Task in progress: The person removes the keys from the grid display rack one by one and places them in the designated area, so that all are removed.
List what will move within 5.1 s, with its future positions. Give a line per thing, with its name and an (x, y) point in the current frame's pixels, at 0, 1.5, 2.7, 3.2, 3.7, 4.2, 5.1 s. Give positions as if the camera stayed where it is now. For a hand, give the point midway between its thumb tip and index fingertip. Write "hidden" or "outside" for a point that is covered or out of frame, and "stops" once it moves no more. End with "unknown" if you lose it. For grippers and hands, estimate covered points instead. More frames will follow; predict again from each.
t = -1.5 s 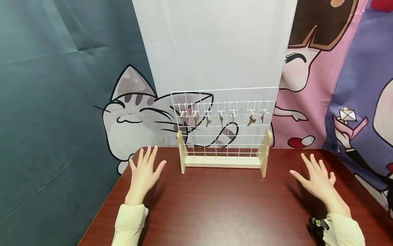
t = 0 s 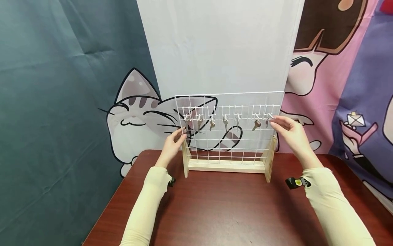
silver key: (267, 123) (270, 123) (273, 128) (273, 128) (279, 124) (259, 130) (212, 159)
right hand: (273, 121) (271, 124) (277, 120) (273, 121) (282, 117) (261, 123) (213, 154)

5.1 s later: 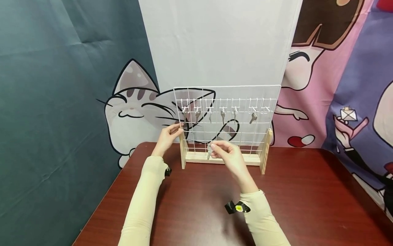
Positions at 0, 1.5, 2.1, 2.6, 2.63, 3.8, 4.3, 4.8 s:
silver key: (209, 150) (186, 188) stops
right hand: (211, 145) (186, 184) (187, 188) (187, 188) (187, 188) (197, 182) (216, 170) (233, 157)

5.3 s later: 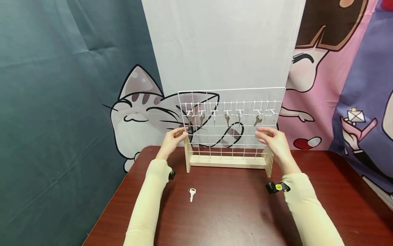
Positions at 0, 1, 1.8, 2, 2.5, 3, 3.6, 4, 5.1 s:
silver key: (258, 120) (256, 123) (262, 120) (261, 122) (239, 139) (228, 159) (216, 177) (213, 185) (206, 195)
right hand: (256, 131) (257, 118) (263, 116) (263, 117) (241, 135) (226, 156) (214, 174) (210, 181) (202, 191)

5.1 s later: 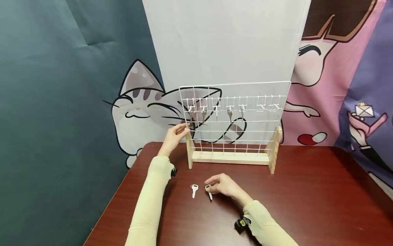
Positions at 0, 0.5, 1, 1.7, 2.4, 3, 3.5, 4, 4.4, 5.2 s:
right hand: (205, 187) (205, 191) (205, 192) (205, 190) (224, 175) (243, 146) (248, 126) (244, 115) (243, 113) (245, 112)

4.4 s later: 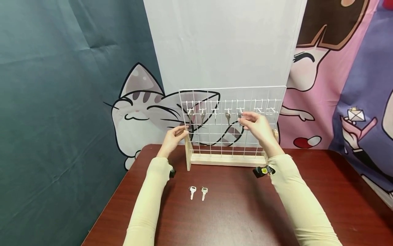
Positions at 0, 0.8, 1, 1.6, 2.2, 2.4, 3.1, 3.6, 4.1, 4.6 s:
silver key: (240, 117) (242, 117) (243, 116) (244, 116) (245, 118) (245, 121) (237, 136) (235, 148) (228, 160) (223, 174)
right hand: (240, 116) (242, 115) (243, 114) (244, 115) (244, 117) (243, 119) (237, 135) (234, 147) (229, 158) (224, 173)

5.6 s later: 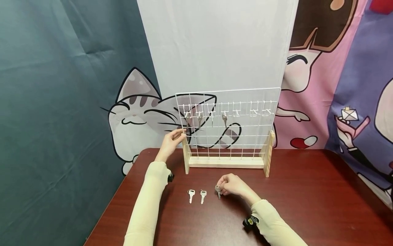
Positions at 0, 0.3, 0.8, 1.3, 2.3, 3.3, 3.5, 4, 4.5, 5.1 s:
right hand: (219, 189) (218, 190) (216, 191) (215, 191) (215, 192) (217, 193) (221, 190) (236, 163) (238, 136) (229, 123)

